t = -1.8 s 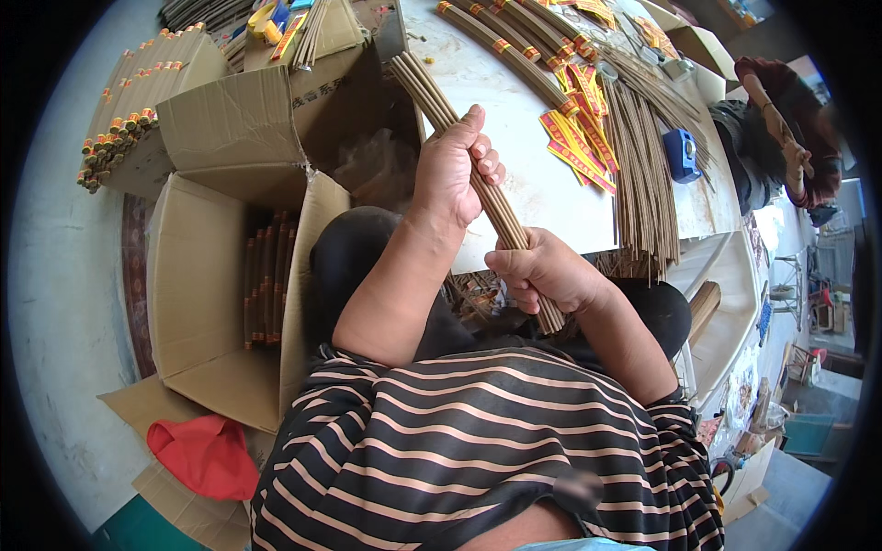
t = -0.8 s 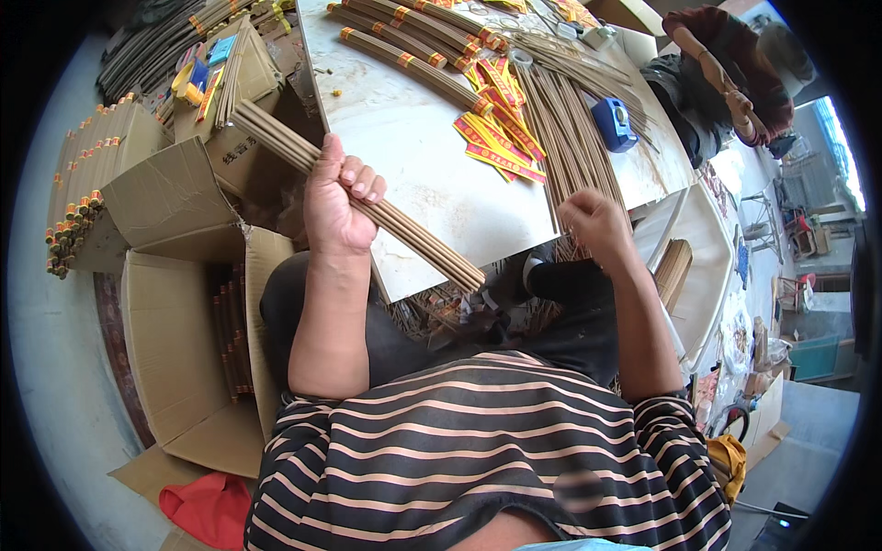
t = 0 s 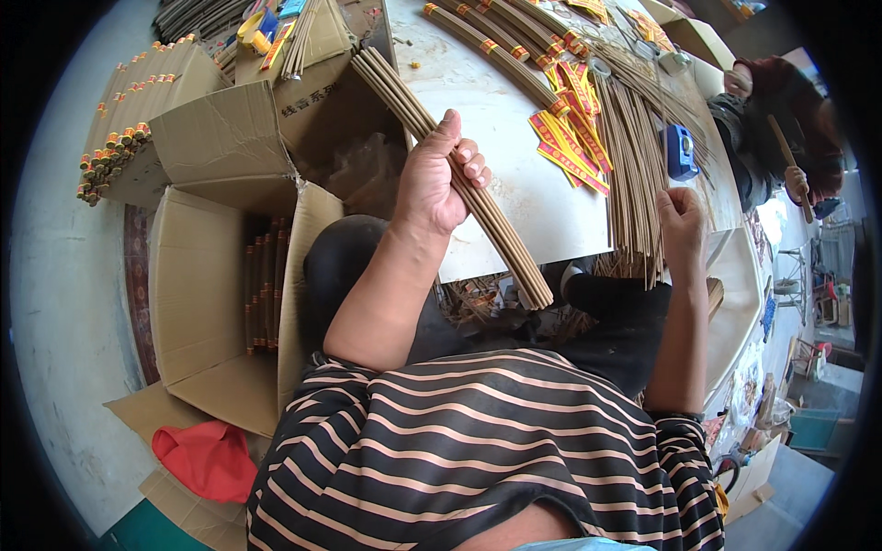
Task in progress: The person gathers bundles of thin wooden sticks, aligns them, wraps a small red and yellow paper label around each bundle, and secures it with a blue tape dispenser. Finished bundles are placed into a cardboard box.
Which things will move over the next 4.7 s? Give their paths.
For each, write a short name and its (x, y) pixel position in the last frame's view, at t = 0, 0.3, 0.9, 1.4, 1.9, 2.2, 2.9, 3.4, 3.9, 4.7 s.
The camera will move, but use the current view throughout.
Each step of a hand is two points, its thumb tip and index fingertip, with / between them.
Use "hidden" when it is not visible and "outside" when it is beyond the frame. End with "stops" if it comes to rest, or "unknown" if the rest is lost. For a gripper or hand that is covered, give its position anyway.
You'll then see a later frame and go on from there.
bundle of thin wooden sticks: (460, 175) (463, 178) (464, 175) (467, 181) (465, 178) (464, 178) (512, 106) (493, 101) (478, 168) (445, 180)
single thin wooden stick: (653, 193) (579, 221) (475, 182) hidden hidden hidden hidden hidden hidden hidden
left hand: (448, 107)/(450, 143) (448, 110)/(456, 148) (446, 115)/(465, 148) (449, 114)/(468, 147) (460, 114)/(462, 145) (460, 114)/(459, 142) (601, 123)/(562, 130) (576, 128)/(544, 137) (475, 63)/(465, 126) (405, 101)/(410, 143)
right hand: (659, 195)/(663, 198) (567, 222)/(569, 203) (495, 229)/(493, 198) (502, 222)/(493, 195) (492, 229)/(507, 194) (471, 266)/(489, 267) (471, 196)/(482, 183) (481, 203)/(486, 189) (486, 255)/(505, 256) (633, 214)/(639, 216)

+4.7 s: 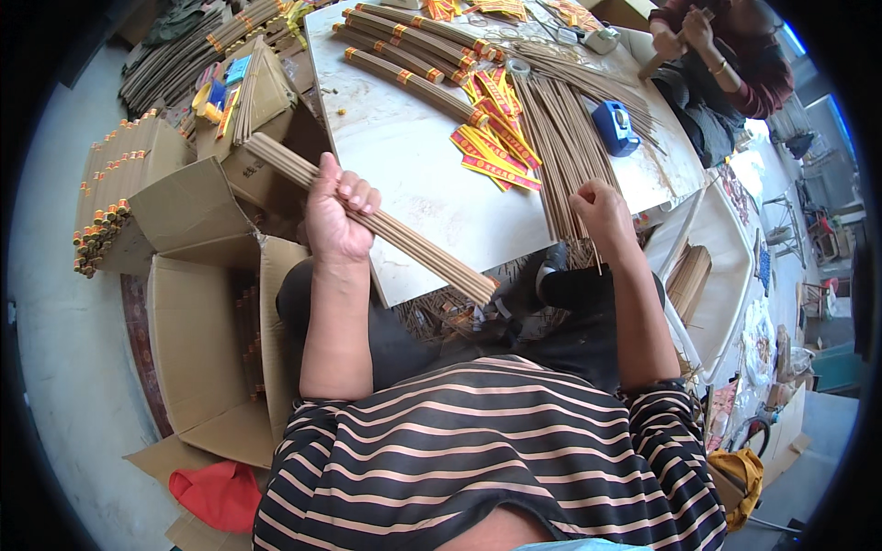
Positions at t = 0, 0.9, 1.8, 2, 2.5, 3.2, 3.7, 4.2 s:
bundle of thin wooden sticks: (367, 215) (390, 220) (392, 228) (383, 226) (383, 228) (313, 143) (376, 139) (365, 192)
single thin wooden stick: hidden (580, 179) (406, 208) (394, 211) hidden hidden hidden hidden
left hand: (317, 154)/(330, 189) (353, 159)/(364, 188) (340, 163)/(361, 188) (342, 163)/(362, 187) (340, 162)/(359, 189) (363, 109)/(345, 131) (427, 125)/(403, 150) (318, 100)/(330, 136)
right hand: (571, 201)/(580, 201) (586, 186)/(596, 192) (451, 258)/(440, 235) (445, 263)/(433, 240) (441, 274)/(419, 245) (489, 245)/(482, 227) (464, 246)/(469, 202) (417, 286)/(433, 279)

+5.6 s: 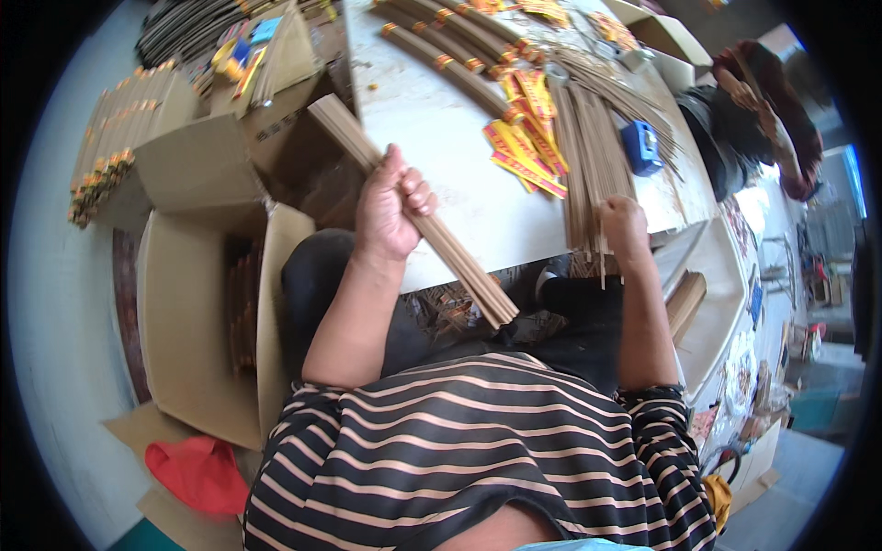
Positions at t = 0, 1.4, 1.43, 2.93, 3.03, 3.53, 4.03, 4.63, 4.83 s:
bundle of thin wooden sticks: (415, 211) (407, 214) (407, 215) hidden (407, 211) (412, 196) (398, 98) (452, 149) (455, 197)
single thin wooden stick: (601, 200) (410, 203) (410, 203) hidden hidden hidden hidden hidden hidden
left hand: (388, 145)/(397, 177) (369, 147)/(390, 175) (369, 148)/(390, 175) unknown
right hand: (608, 203)/(610, 209) (476, 291)/(460, 254) (476, 292)/(459, 256) unknown

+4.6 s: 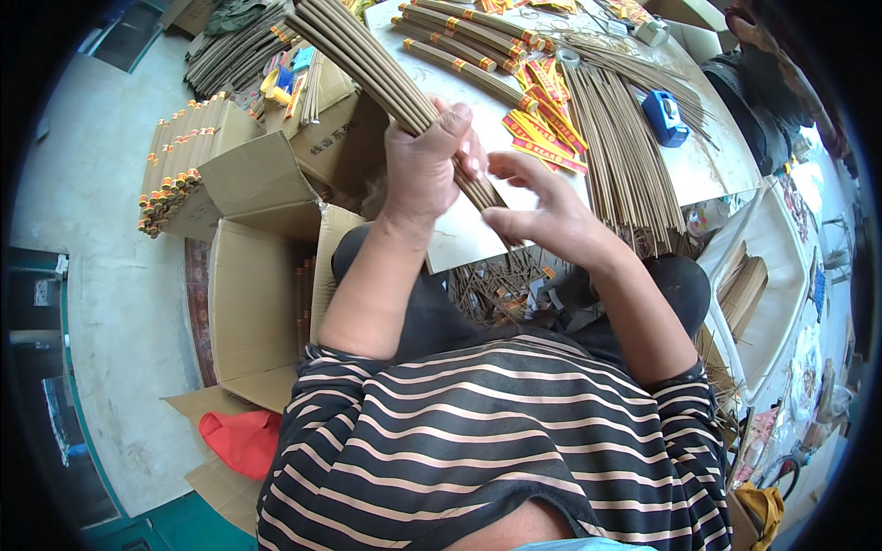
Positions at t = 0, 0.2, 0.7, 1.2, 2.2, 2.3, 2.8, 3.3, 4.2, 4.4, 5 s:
bundle of thin wooden sticks: (430, 131) (448, 172) (433, 156) (444, 120) (423, 128) (417, 146) (445, 123) (405, 105) (452, 126) (398, 105) (562, 205)
left hand: (467, 107)/(449, 130) (455, 120)/(447, 152) (418, 80)/(424, 109) (483, 95)/(456, 105) (437, 79)/(421, 100) (419, 76)/(409, 99) (486, 112)/(459, 119) (423, 58)/(406, 77) (498, 145)/(478, 152) (440, 82)/(416, 104) (565, 260)/(559, 245)
right hand: (492, 214)/(493, 171) (458, 255)/(462, 248) (465, 243)/(472, 246) (449, 195)/(453, 183) (431, 215)/(448, 208) (430, 233)/(451, 228) (450, 195)/(454, 185) (444, 205)/(455, 202) (454, 204)/(454, 190) (483, 236)/(491, 227) (586, 126)/(572, 146)

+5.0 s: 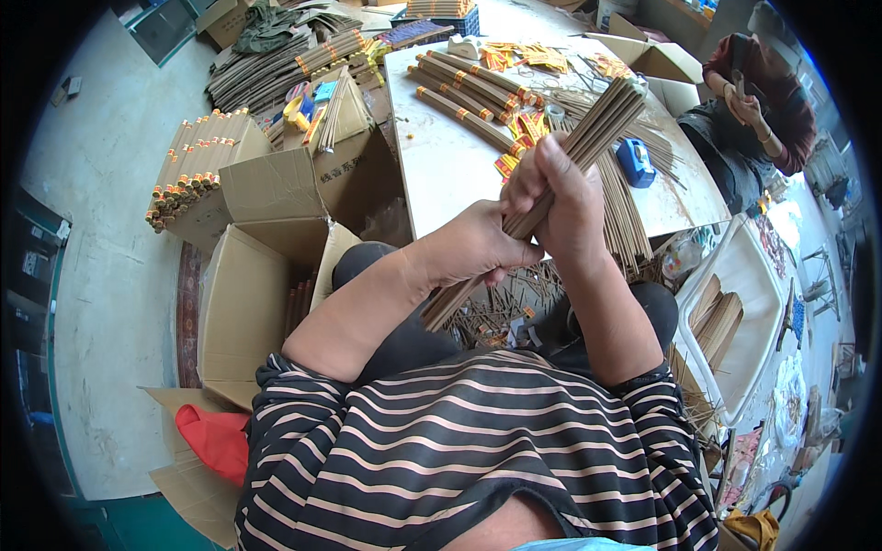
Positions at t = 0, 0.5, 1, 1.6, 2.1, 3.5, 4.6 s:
bundle of thin wooden sticks: (535, 207) (541, 210) (545, 216) (524, 211) (441, 194) (441, 195) (468, 187)
red and yellow paper label: hidden hidden hidden hidden hidden (540, 156) (522, 228)
left hand: (539, 257)/(534, 248) (539, 268)/(530, 255) (539, 268)/(538, 249) (517, 260)/(504, 247) (467, 197)/(457, 200) (466, 202)/(457, 204) (496, 200)/(487, 199)
right hand: (548, 142)/(540, 160) (553, 147)/(556, 172) (551, 155)/(550, 178) (563, 104)/(572, 125) (523, 196)/(530, 183) (546, 163)/(556, 177) (509, 215)/(513, 221)

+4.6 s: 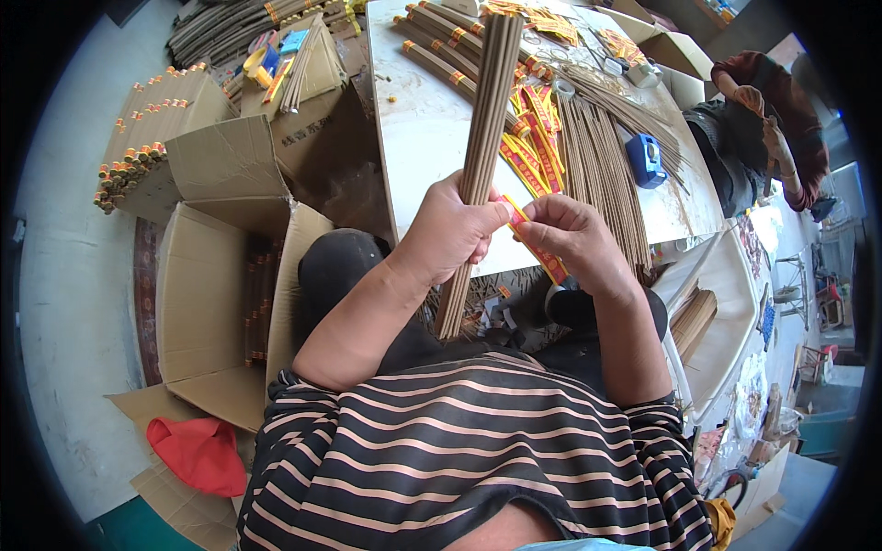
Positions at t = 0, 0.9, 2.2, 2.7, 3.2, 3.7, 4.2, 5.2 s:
bundle of thin wooden sticks: (475, 186) (502, 274) (518, 284) (517, 281) (518, 283) (507, 279) (506, 277) (531, 303)
red and yellow paper label: (535, 242) (491, 300) (508, 307) (507, 305) (508, 307) (504, 297) (505, 293) (517, 325)
left hand: (510, 207)/(498, 204) (501, 320)/(490, 295) (495, 290)/(503, 325) (492, 288)/(503, 321) (494, 292)/(507, 321) (493, 290)/(500, 306) (496, 294)/(482, 257) (505, 310)/(486, 267)
right hand: (523, 226)/(524, 231) (493, 300)/(500, 307) (506, 314)/(520, 319) (507, 313)/(520, 315) (506, 314)/(519, 318) (507, 305)/(528, 302) (505, 304)/(506, 312) (526, 347)/(500, 305)

